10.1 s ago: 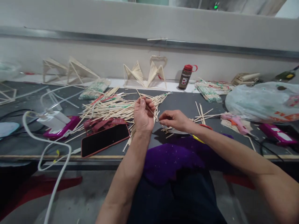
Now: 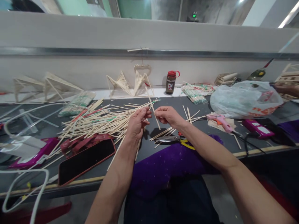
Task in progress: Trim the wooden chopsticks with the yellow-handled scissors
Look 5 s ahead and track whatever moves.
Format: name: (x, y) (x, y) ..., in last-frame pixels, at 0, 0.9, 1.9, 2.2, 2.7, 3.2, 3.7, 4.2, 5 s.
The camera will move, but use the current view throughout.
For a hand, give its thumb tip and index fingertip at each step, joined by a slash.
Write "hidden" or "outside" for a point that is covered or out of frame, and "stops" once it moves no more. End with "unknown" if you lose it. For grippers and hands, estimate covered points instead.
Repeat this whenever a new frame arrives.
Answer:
yellow-handled scissors: (180, 140) (182, 140) (193, 120) (176, 119) (172, 120) (172, 122) stops
wooden chopstick: (154, 113) (162, 110) (144, 120) (151, 108) (159, 113) (160, 115) (161, 115) stops
wooden chopstick: (149, 109) (163, 109) (144, 119) (152, 108) (160, 112) (160, 114) (161, 114) stops
left hand: (148, 110)/(149, 109) (162, 111)/(162, 111) (145, 106)/(147, 107) (153, 110)/(153, 110) (159, 116)/(158, 117) (160, 118)/(159, 121) (162, 117)/(160, 117) (162, 117)/(160, 125) (163, 119)/(161, 126)
right hand: (155, 115)/(157, 117) (189, 142)/(188, 139) (188, 131)/(183, 114) (173, 128)/(170, 112) (173, 130)/(168, 113) (176, 129)/(167, 117) (173, 128)/(168, 116) (170, 132)/(168, 114) (175, 129)/(169, 121)

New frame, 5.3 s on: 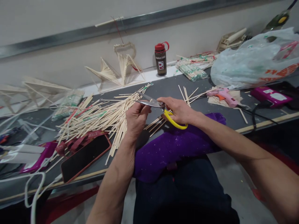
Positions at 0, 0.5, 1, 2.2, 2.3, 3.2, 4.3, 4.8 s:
yellow-handled scissors: (164, 108) (166, 110) (165, 111) (177, 91) (177, 90) (176, 92) (173, 96) (172, 98)
wooden chopstick: (149, 102) (150, 105) (151, 106) (151, 102) (154, 105) (154, 106) (147, 98) (143, 97)
wooden chopstick: (150, 101) (151, 104) (152, 105) (152, 101) (155, 103) (146, 106) (145, 97) (141, 97)
left hand: (150, 105)/(150, 106) (151, 108)/(150, 118) (152, 109)/(151, 120) (155, 104)/(157, 103) (157, 106)/(159, 106) (155, 96)/(156, 98) (156, 93)/(157, 108) (151, 92)/(153, 106)
right hand: (164, 115)/(157, 102) (162, 122)/(157, 100) (161, 121)/(156, 105) (169, 98)/(171, 90) (169, 98)/(171, 90) (169, 99)/(171, 90) (167, 104)/(168, 96) (166, 105)/(168, 97)

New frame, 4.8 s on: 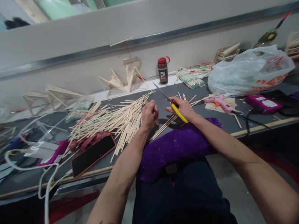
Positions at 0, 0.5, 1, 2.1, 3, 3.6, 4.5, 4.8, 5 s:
yellow-handled scissors: (171, 103) (172, 104) (175, 98) (178, 94) (183, 92) (174, 96) (166, 108) stops
wooden chopstick: (146, 102) (148, 108) (153, 106) (163, 114) (161, 118) (161, 103) (153, 99) stops
wooden chopstick: (145, 102) (151, 105) (158, 103) (166, 111) (164, 117) (162, 102) (152, 99) stops
left hand: (153, 98)/(155, 110) (157, 103)/(156, 116) (164, 106)/(157, 117) (171, 112)/(167, 119) (166, 117)/(168, 119) (162, 105)/(164, 106) (151, 103)/(152, 105) stops
right hand: (166, 110)/(168, 102) (166, 111)/(168, 104) (167, 108)/(168, 98) (168, 104)/(168, 93) (175, 103)/(176, 93) (168, 106)/(169, 93) (163, 119)/(162, 104) stops

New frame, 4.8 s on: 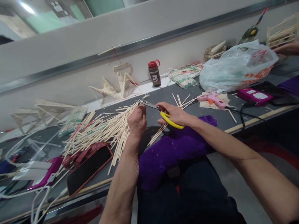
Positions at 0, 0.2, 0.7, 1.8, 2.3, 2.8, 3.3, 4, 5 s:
yellow-handled scissors: (161, 111) (160, 110) (161, 111) (176, 98) (171, 106) (166, 111) (165, 112) stops
wooden chopstick: (144, 104) (145, 104) (145, 105) (150, 111) (157, 126) stops
wooden chopstick: (145, 103) (145, 104) (146, 104) (141, 123) (149, 119) (150, 107) stops
left hand: (144, 108)/(145, 108) (145, 109)/(146, 109) (146, 110)/(147, 109) (146, 108)/(148, 109) (152, 113)/(151, 108) (152, 109)/(150, 111) (150, 109)/(152, 110) (151, 108)/(152, 117) (151, 110)/(152, 116)
right hand: (158, 122)/(156, 108) (158, 122)/(156, 107) (158, 121)/(154, 107) (177, 107)/(168, 102) (173, 114)/(166, 109) (167, 115)/(159, 108) (164, 119)/(158, 109) (169, 117)/(160, 111) (161, 122)/(157, 109)

